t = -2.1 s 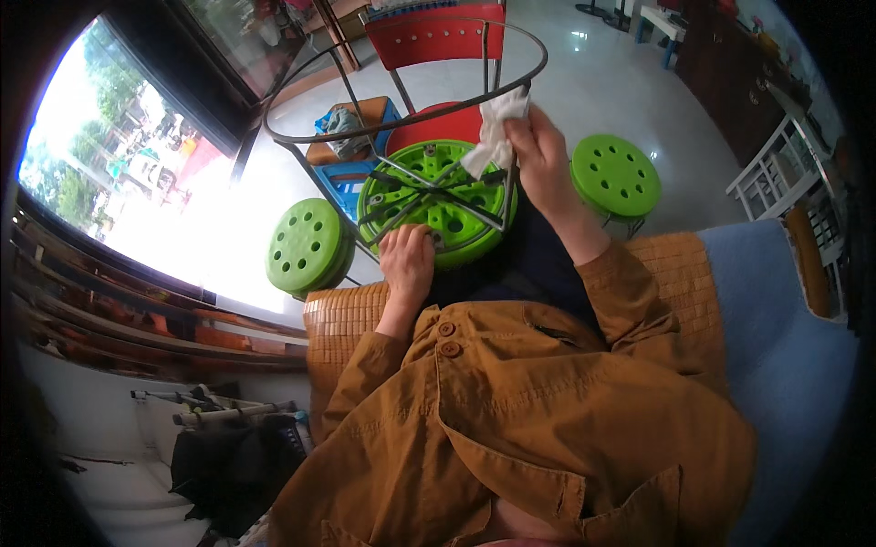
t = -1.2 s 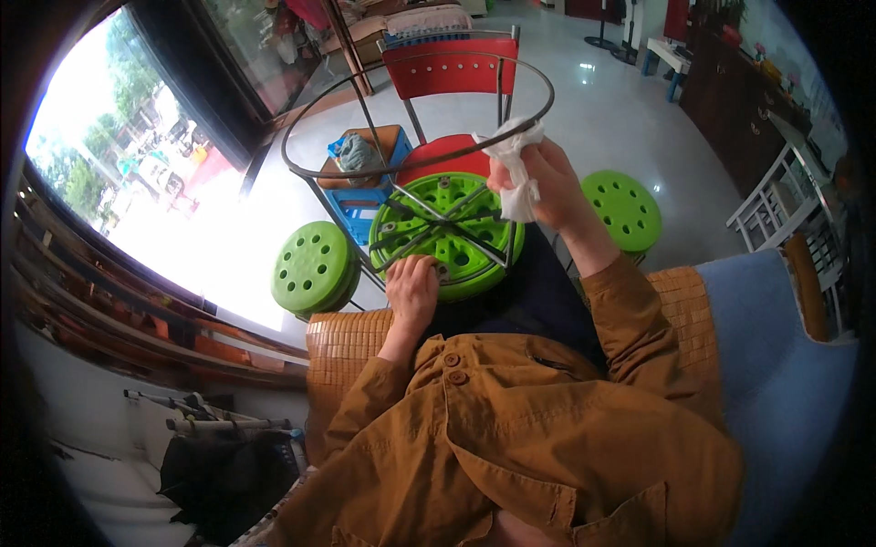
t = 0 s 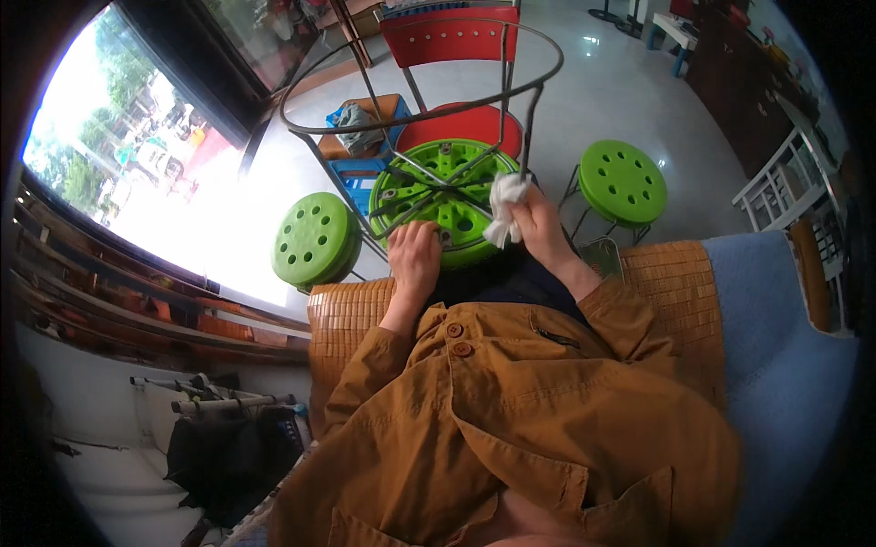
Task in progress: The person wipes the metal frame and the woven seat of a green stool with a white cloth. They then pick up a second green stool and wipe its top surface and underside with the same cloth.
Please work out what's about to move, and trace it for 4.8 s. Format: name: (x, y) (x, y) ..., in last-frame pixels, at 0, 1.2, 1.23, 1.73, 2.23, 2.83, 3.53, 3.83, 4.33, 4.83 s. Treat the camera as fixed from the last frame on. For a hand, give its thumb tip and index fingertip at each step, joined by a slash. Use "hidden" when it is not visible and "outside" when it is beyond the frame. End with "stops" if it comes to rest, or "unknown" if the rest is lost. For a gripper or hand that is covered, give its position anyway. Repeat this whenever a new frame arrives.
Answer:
white cloth: (505, 208) (510, 205) (510, 201) (495, 197) (458, 187) (498, 213) (488, 184) (498, 205) (502, 152) (483, 169)
left hand: (434, 234)/(434, 226) (432, 233)/(433, 225) (432, 232)/(433, 225) (431, 233)/(433, 227) (429, 232)/(432, 226) (431, 234)/(432, 228) (430, 233)/(431, 226) (428, 234)/(430, 227) (430, 231)/(432, 225) (513, 214)/(508, 189)
right hand: (511, 195)/(503, 185) (512, 218)/(506, 207) (513, 214)/(507, 201) (511, 219)/(501, 215) (474, 194)/(466, 191) (512, 224)/(503, 216) (506, 190)/(500, 191) (510, 217)/(499, 210) (513, 161)/(510, 155) (505, 212)/(501, 208)

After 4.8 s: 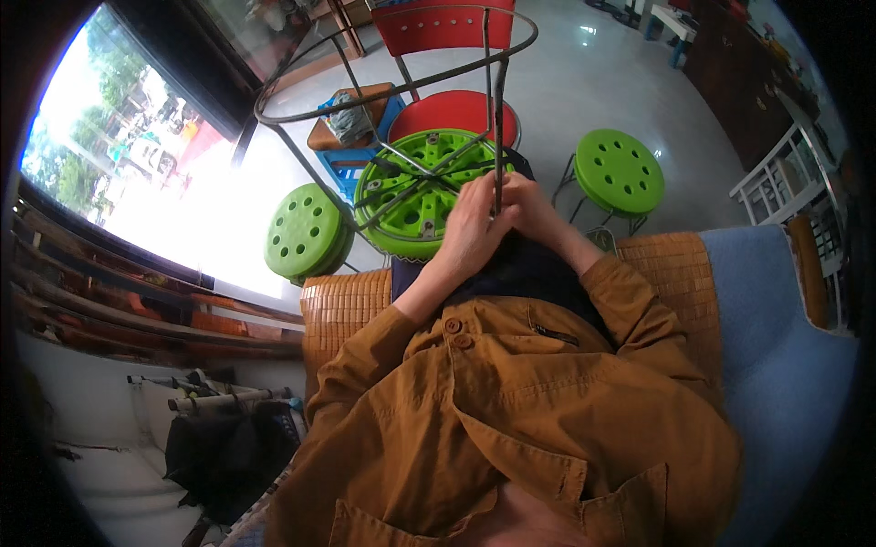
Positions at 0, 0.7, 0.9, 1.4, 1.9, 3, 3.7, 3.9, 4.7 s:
white cloth: (475, 158) (442, 188) (458, 224) (505, 180) (426, 178) (453, 185) (462, 184) (468, 162) (471, 232)
left hand: (505, 204)/(500, 178) (455, 201)/(467, 222) (434, 217)/(446, 238) (426, 234)/(420, 227) stops
right hand: (498, 201)/(494, 198) (451, 197)/(453, 195) (467, 228)/(467, 226) (519, 192)/(513, 184) (439, 186)/(440, 185) (458, 181)/(460, 183) (469, 179)/(467, 178) (474, 157)/(477, 154) (485, 233)/(485, 229)

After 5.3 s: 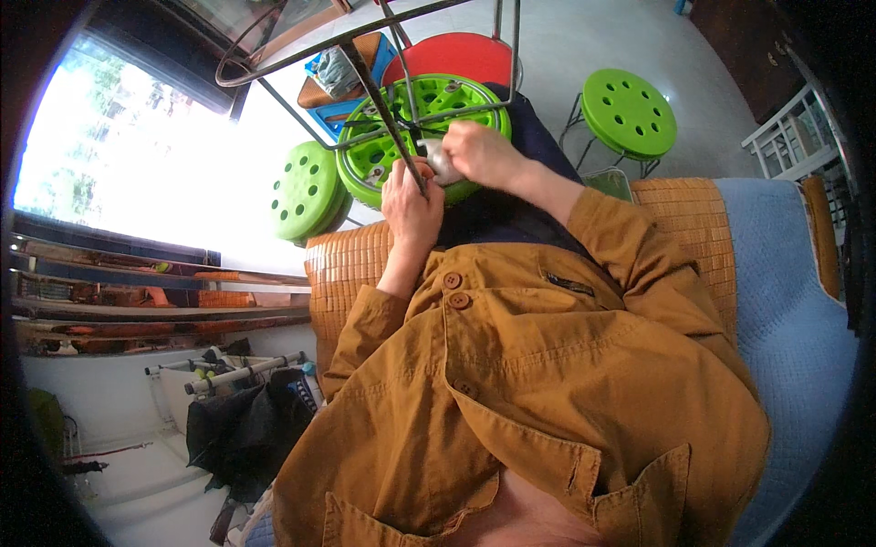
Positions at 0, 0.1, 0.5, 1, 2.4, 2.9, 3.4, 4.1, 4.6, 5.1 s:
green stool with metal legs: (419, 126) (417, 125) (415, 125) (419, 125) (421, 127) (423, 123) (423, 121) (443, 117) (439, 109) (434, 112)
white cloth: (438, 160) (436, 137) (427, 136) (427, 140) (478, 141) (501, 99) outside (516, 87) (506, 90) (502, 59)
left hand: (429, 182)/(426, 173) (428, 182)/(427, 172) (431, 182)/(429, 172) (430, 183)/(429, 174) (426, 183)/(427, 177) (423, 184)/(422, 175) (415, 186)/(415, 178) (365, 167)/(343, 160) (445, 164)/(448, 146) (444, 168)/(448, 152)
right hand: (446, 153)/(448, 151) (453, 125)/(452, 125) (441, 151)/(448, 148) (444, 154)/(451, 151) (494, 157)/(490, 147) (514, 105)/(511, 99) outside (522, 79)/(508, 72) (515, 85)/(501, 81) (512, 49)/(495, 46)

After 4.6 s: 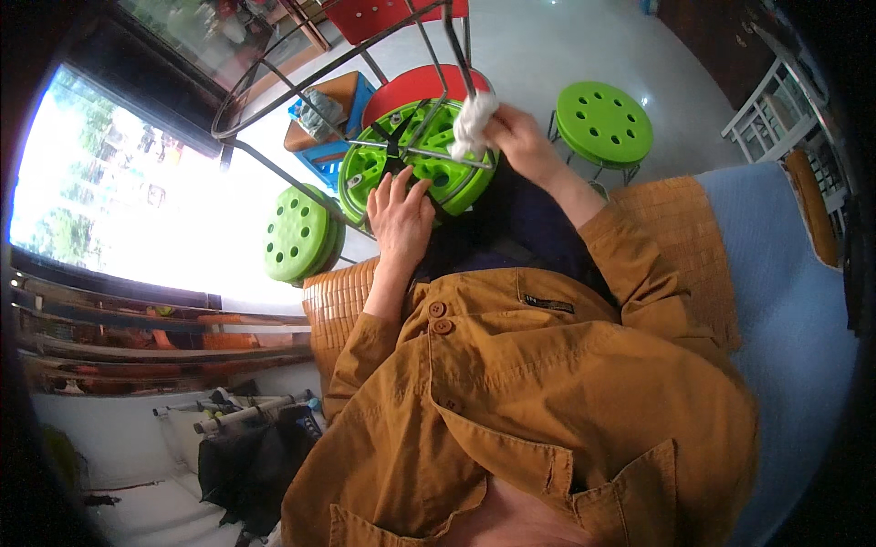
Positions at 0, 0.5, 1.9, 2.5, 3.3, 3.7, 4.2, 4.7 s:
green stool with metal legs: (413, 148) (410, 150) (411, 154) (408, 153) (405, 162) (409, 164) (404, 167) (402, 166)
white cloth: (472, 123) (464, 94) (435, 199) (506, 165) (477, 151) (464, 145) (439, 191) (403, 166)
left hand: (425, 199)/(426, 181) (424, 203)/(427, 187) (425, 202)/(422, 189) (422, 201)/(420, 189) (470, 154)/(471, 135) (446, 175)/(448, 205) (424, 209)/(433, 220) (423, 208)/(431, 221)
right hand: (481, 117)/(467, 114) (472, 83)/(457, 82) (457, 211)/(456, 205) (525, 162)/(517, 155) (471, 184)/(470, 179) (478, 147)/(476, 148) (454, 197)/(451, 193) (407, 165)/(410, 165)

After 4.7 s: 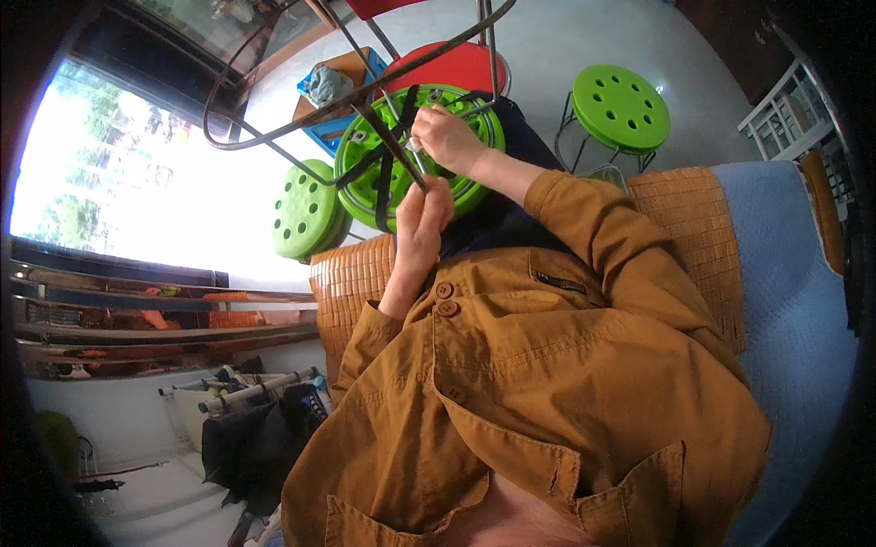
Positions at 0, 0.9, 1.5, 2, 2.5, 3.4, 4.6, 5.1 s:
white cloth: (415, 141) (416, 141) (423, 169) (465, 120) (443, 134) (461, 130) (425, 151) (482, 147)
left hand: (434, 184)/(443, 198) (451, 203)/(430, 200) (452, 206)/(429, 186) (452, 206)/(429, 189) (448, 205)/(428, 186) stops
right hand: (419, 140)/(422, 140) (421, 144)/(424, 144) (436, 170)/(437, 169) (473, 112)/(476, 111) (453, 145)/(457, 140) (472, 131)/(474, 129) (440, 161)/(438, 160) (492, 138)/(493, 138)

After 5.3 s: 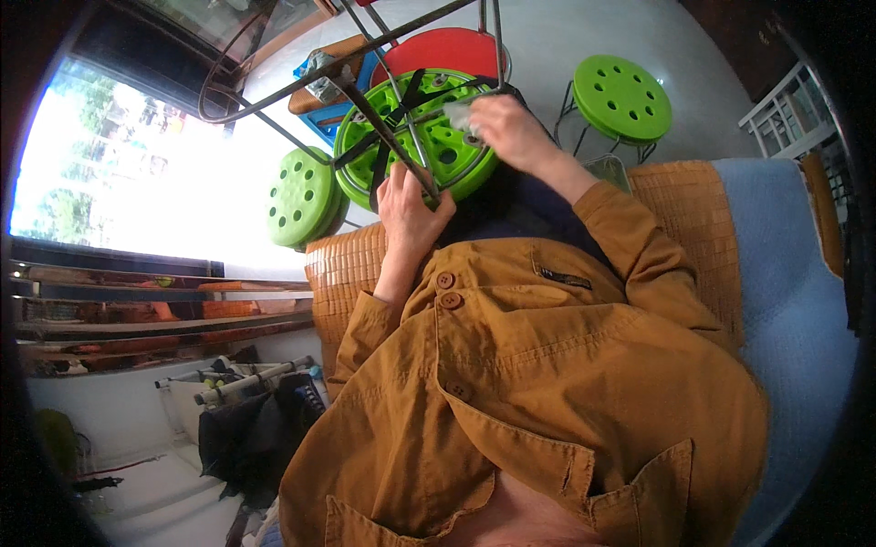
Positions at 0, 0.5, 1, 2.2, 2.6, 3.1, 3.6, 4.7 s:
green stool with metal legs: (413, 126) (414, 124) (412, 125) (432, 112) (431, 111) (434, 115) (431, 110) (426, 114)
white cloth: (460, 116) (459, 126) (465, 126) (511, 43) (510, 127) (487, 47) (491, 135) (450, 166)
left hand: (441, 194)/(423, 185) (440, 195)/(426, 184) (437, 194)/(424, 183) (385, 183)/(386, 166) (380, 178)/(385, 160) (369, 182)/(377, 161) (360, 164)/(351, 145) (474, 181)/(472, 165)
right hand: (483, 127)/(476, 121) (484, 138)/(470, 128) (496, 139)/(480, 128) (529, 19)/(504, 23) (516, 105)/(509, 109) (498, 11)/(469, 18) (500, 102)/(484, 113) (458, 150)/(437, 139)

